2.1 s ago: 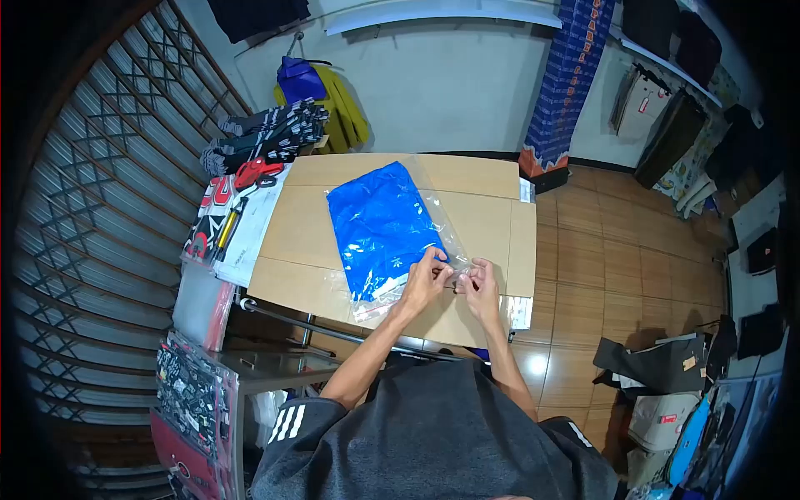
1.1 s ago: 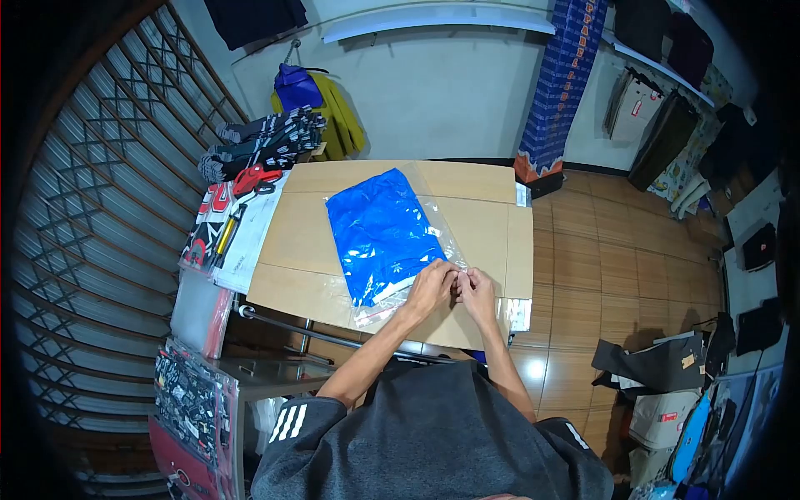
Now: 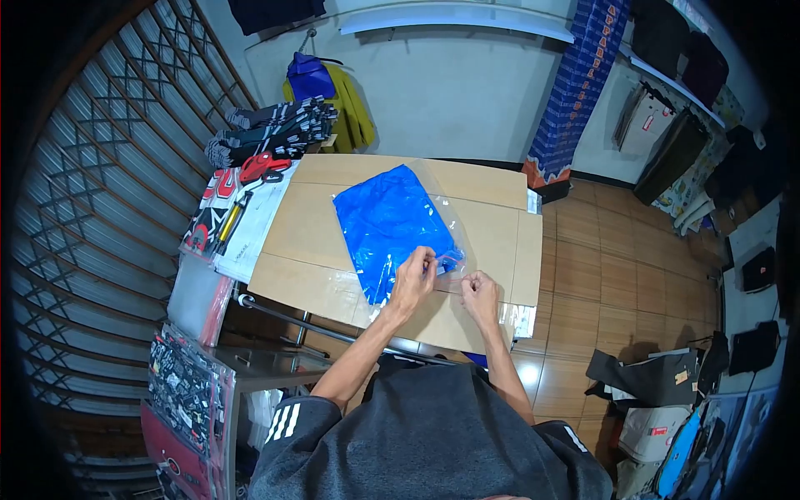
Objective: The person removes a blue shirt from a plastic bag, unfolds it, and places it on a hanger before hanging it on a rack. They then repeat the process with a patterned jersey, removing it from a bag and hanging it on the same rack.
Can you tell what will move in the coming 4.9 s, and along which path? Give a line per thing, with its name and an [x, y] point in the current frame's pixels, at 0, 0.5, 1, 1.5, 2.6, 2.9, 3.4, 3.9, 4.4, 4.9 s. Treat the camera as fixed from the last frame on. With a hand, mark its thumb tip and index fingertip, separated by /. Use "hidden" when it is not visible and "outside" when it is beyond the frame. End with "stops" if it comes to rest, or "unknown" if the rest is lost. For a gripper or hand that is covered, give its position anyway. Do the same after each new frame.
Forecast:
blue Adidas shirt: [394, 227] [394, 231] [396, 231] [397, 230] [424, 236] [422, 238] [422, 238] [458, 258] [456, 259] [468, 255]
clear plastic bag: [402, 236] [403, 239] [407, 238] [408, 238] [432, 242] [433, 243] [428, 239] [427, 247] [403, 235] [287, 193]
left hand: [436, 264]/[432, 253] [431, 289]/[426, 277] [430, 303]/[420, 284] [417, 295]/[414, 280] [385, 249]/[377, 236] [361, 227]/[350, 215] [357, 214]/[355, 218] [348, 209]/[347, 218] [331, 180]/[330, 188] [212, 147]/[213, 153]
right hand: [465, 279]/[463, 284] [454, 285]/[459, 287] [453, 282]/[461, 286] [444, 291]/[451, 292] [494, 271]/[499, 273] [453, 277]/[481, 252] [466, 260]/[481, 241] [511, 283]/[530, 267] [475, 285]/[503, 263] [468, 277]/[497, 260]

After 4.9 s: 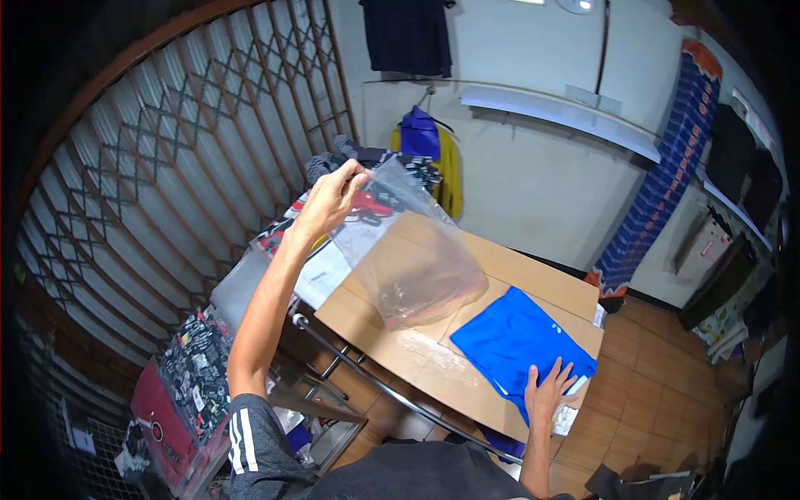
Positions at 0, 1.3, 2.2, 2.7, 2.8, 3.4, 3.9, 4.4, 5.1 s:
clear plastic bag: [410, 247] [241, 282] [250, 291] [248, 291] [246, 289] [250, 296] stops
left hand: [364, 176]/[360, 182] [177, 250]/[179, 251] [209, 281]/[198, 281] [272, 340]/[273, 322] [269, 330]/[265, 312] [260, 318]/[255, 302] [287, 440]/[285, 426] [375, 480]/[365, 459] [579, 493]/[583, 476]
right hand: [533, 370]/[560, 361] [254, 213]/[256, 217] [256, 306]/[255, 291] [264, 301]/[263, 288] [263, 301]/[262, 286] [272, 321]/[270, 307] [349, 422]/[352, 413] [416, 459]/[424, 446] outside

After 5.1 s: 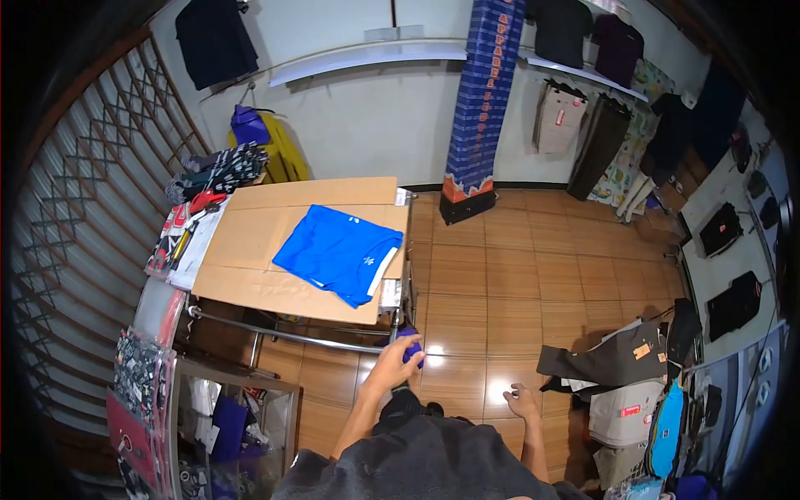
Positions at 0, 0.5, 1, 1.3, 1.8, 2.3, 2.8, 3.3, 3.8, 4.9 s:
blue Adidas shirt: [338, 252] [338, 252] [337, 258] [333, 260] [331, 276] [326, 269] [322, 248] [323, 250] [332, 252] [371, 223]
left hand: [423, 355]/[419, 337] [399, 256]/[383, 242] [419, 245]/[386, 238] [404, 231]/[377, 238] [386, 220]/[366, 236] [376, 232]/[363, 246] [314, 259]/[297, 259] [281, 250]/[269, 254] [272, 251]/[266, 250] [434, 225]/[430, 229]
right hand: [502, 394]/[512, 385] [480, 321]/[485, 311] [429, 215]/[426, 209] [366, 197]/[361, 195] [311, 231]/[303, 232] [312, 224]/[304, 222] [358, 207]/[355, 197] [341, 203]/[336, 197] [294, 206]/[285, 200] [442, 171]/[433, 169]

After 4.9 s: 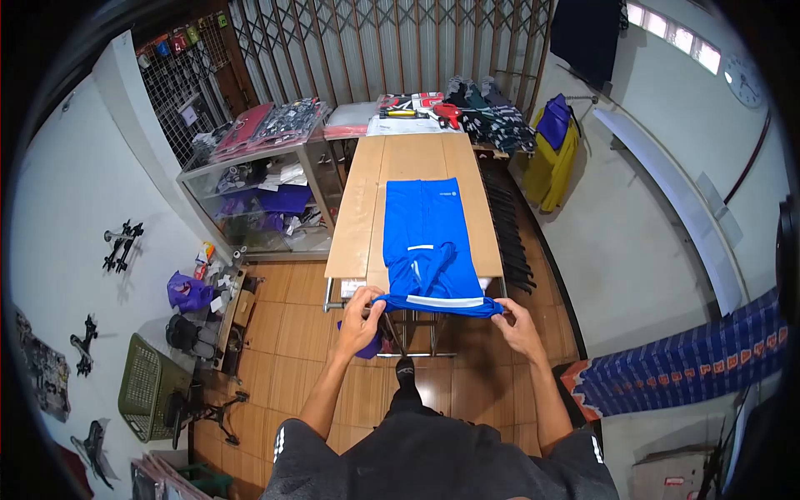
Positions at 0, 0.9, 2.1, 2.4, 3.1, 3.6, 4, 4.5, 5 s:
blue Adidas shirt: [429, 259] [451, 338] [435, 358] [415, 319] [415, 260] [416, 254] [416, 249] stops
left hand: [381, 304]/[380, 302] [329, 306]/[323, 323] [285, 347]/[291, 342] [270, 262]/[269, 260] [383, 216]/[371, 201] unknown
right hand: [492, 317]/[490, 304] [594, 305]/[609, 300] [554, 330]/[573, 334] [544, 251]/[568, 257] [446, 210]/[460, 198] unknown

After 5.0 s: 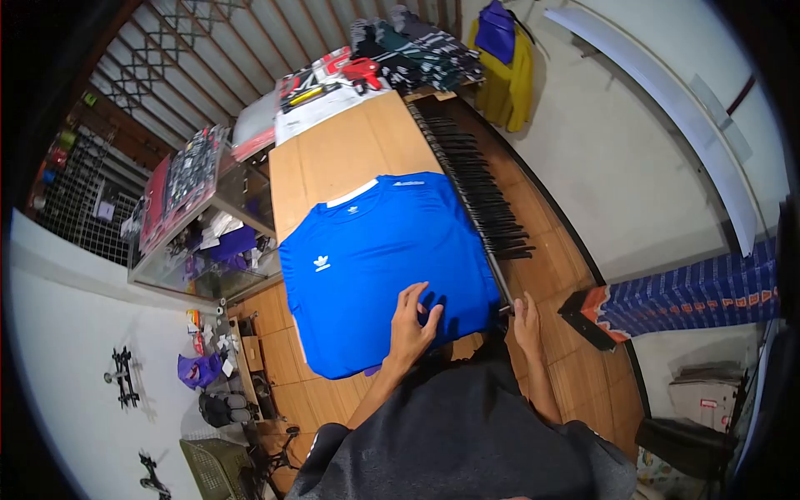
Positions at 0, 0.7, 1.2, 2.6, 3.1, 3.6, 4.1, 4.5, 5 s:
black M&S hanger: hidden hidden [498, 263] [503, 326] [430, 282] [395, 217] [406, 177] [396, 175] [361, 186]
left hand: [439, 306]/[426, 283] [522, 250]/[516, 261] [493, 256]/[490, 262] [463, 383]/[458, 370] [382, 348]/[381, 336] [341, 262]/[341, 250] [314, 212]/[311, 207] [313, 207]/[314, 208] [311, 206]/[314, 211]
right hand: [519, 300]/[526, 292] [526, 259]/[519, 264] [517, 256]/[511, 262] [569, 278]/[562, 278] [482, 267]/[485, 280] [415, 224]/[417, 207] [423, 188]/[427, 176] [411, 185]/[416, 174] [375, 191]/[376, 181]

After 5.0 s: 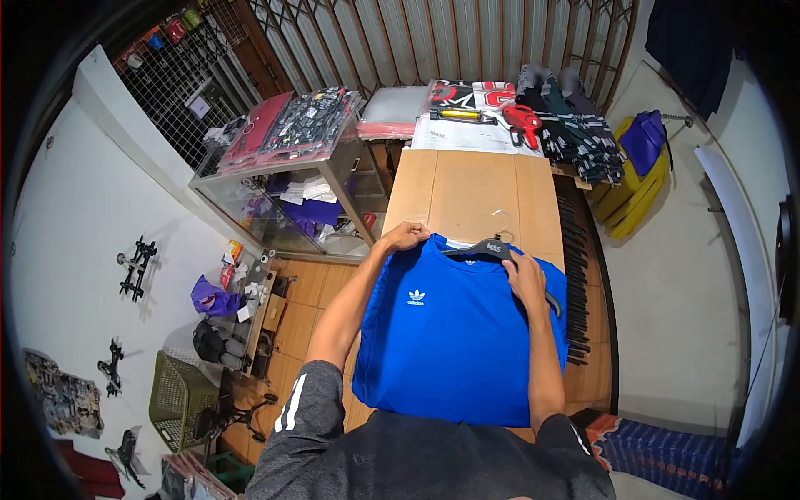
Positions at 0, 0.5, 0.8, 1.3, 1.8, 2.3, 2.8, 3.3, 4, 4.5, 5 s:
blue Adidas shirt: [455, 334] [458, 333] [457, 334] [458, 333] [456, 336] [459, 335] [458, 331] [457, 329] [460, 331] [435, 417] outside
black M&S hanger: [494, 249] [446, 248] [440, 249] [439, 251] [440, 247] [468, 238] [475, 231] [471, 233] [472, 236] [412, 454] outside
left hand: [430, 235]/[429, 240] [430, 236]/[429, 239] [435, 240]/[426, 231] [448, 262]/[445, 243] [449, 256]/[442, 241] [480, 249]/[475, 232] [464, 243]/[454, 217] [422, 249]/[419, 242] [397, 273]/[395, 257] [301, 421]/[296, 405] outside
right hand: [506, 262]/[509, 251] [449, 258]/[454, 248] [463, 255]/[472, 244] [512, 256]/[524, 248] [526, 271]/[533, 265] [488, 295]/[493, 287] [490, 294]/[493, 287] [524, 261]/[531, 252] [551, 285]/[560, 271] outside outside

